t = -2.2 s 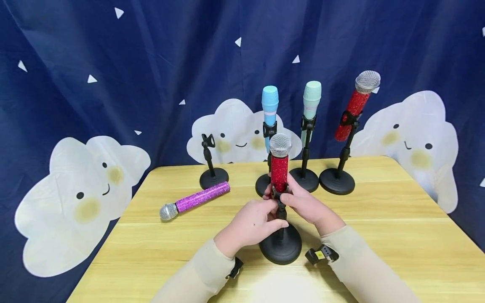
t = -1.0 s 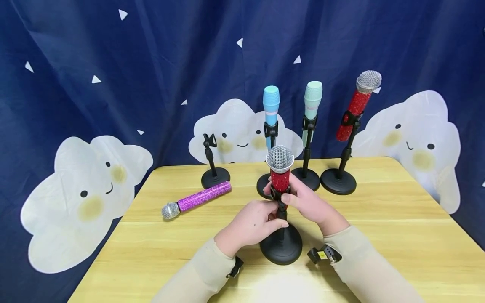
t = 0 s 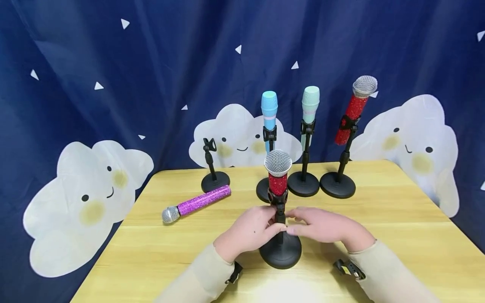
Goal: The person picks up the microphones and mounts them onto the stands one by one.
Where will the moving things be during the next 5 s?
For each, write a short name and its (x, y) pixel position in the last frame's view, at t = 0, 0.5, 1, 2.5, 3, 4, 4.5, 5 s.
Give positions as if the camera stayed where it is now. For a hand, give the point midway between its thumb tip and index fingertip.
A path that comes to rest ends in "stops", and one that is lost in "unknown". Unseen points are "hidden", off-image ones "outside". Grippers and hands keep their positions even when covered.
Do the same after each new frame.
red glitter microphone: (278, 181) (278, 181) (283, 181) (280, 181) (280, 181) (279, 181) (276, 173) (278, 157)
right hand: (284, 221) (283, 254) (284, 253) (281, 250) (282, 250) (280, 216) (282, 209) (281, 195)

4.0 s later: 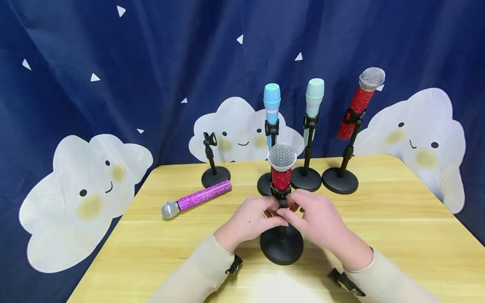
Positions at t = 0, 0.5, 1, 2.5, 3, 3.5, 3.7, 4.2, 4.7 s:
red glitter microphone: (281, 177) (279, 168) (281, 152) stops
black microphone stand: (283, 226) (283, 224) (284, 219) stops
left hand: (284, 221) (282, 222) (282, 222) (287, 214) (287, 216) (287, 218) (286, 218) (283, 225) (273, 249)
right hand: (283, 212) (284, 205) (284, 190) (282, 189) (282, 189) (284, 189) (284, 190) (294, 216) (287, 254)

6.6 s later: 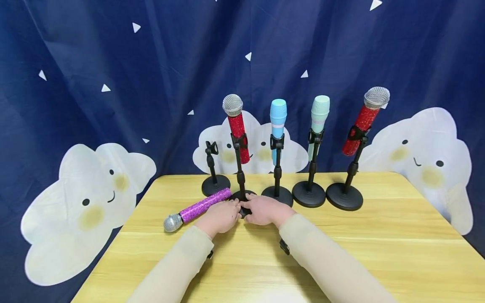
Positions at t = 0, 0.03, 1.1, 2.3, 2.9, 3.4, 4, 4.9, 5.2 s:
purple glitter microphone: (197, 210) (197, 210) (197, 207) (226, 216) (258, 193) (275, 185) (272, 189) stops
black microphone stand: (212, 170) (212, 170) (212, 170) (213, 174) (218, 207) (261, 240) (270, 244) stops
left hand: (239, 211) (239, 211) (208, 194) (209, 162) (216, 198) (258, 231) (268, 237) stops
right hand: (240, 211) (240, 210) (210, 209) (225, 221) (255, 198) (271, 180) (263, 200) stops

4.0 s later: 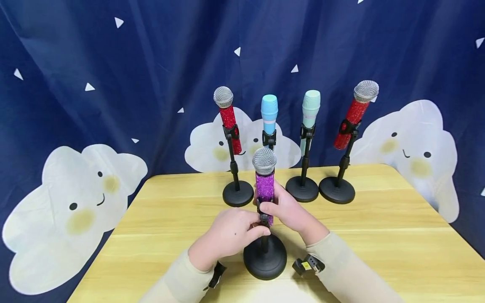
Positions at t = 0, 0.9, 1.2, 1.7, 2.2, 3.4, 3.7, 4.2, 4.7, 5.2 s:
left hand: (262, 234) (263, 236) (264, 235) (264, 235) (264, 236) (271, 234) (275, 228) (275, 228) (273, 224) (270, 223)
right hand: (256, 197) (259, 196) (256, 195) (256, 198) (255, 198) (276, 261) (276, 259) (279, 260) (276, 257) (276, 257)

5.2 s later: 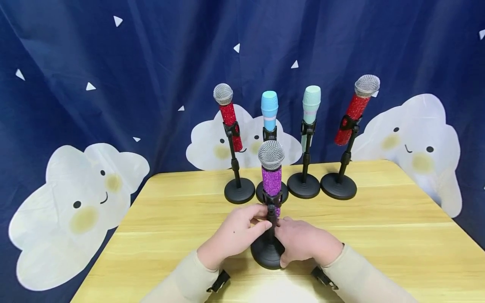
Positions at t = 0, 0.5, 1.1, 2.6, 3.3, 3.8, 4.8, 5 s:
purple glitter microphone: (272, 179) (282, 183) stops

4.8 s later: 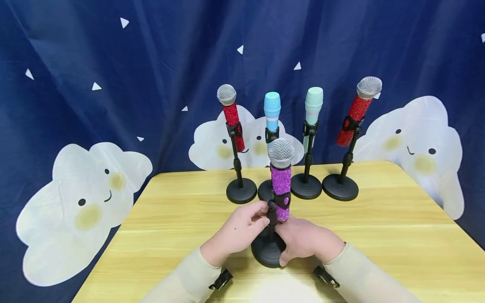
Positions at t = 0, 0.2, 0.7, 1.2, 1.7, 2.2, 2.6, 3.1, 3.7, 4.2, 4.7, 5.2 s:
purple glitter microphone: (281, 180) (283, 181) (282, 181) (283, 181) (281, 181) (279, 179) (268, 176) (265, 177) (261, 167) (259, 156) (261, 150) (264, 149)
black microphone stand: (271, 231) (271, 231) (271, 230) (271, 231) (270, 230) (270, 231) (270, 230) (270, 230) (270, 227) (269, 221) stops
right hand: (275, 248) (275, 249) (272, 244) (273, 247) (271, 244) (277, 233) (273, 221) (270, 216) (267, 205) (268, 194) (266, 190) (267, 190)

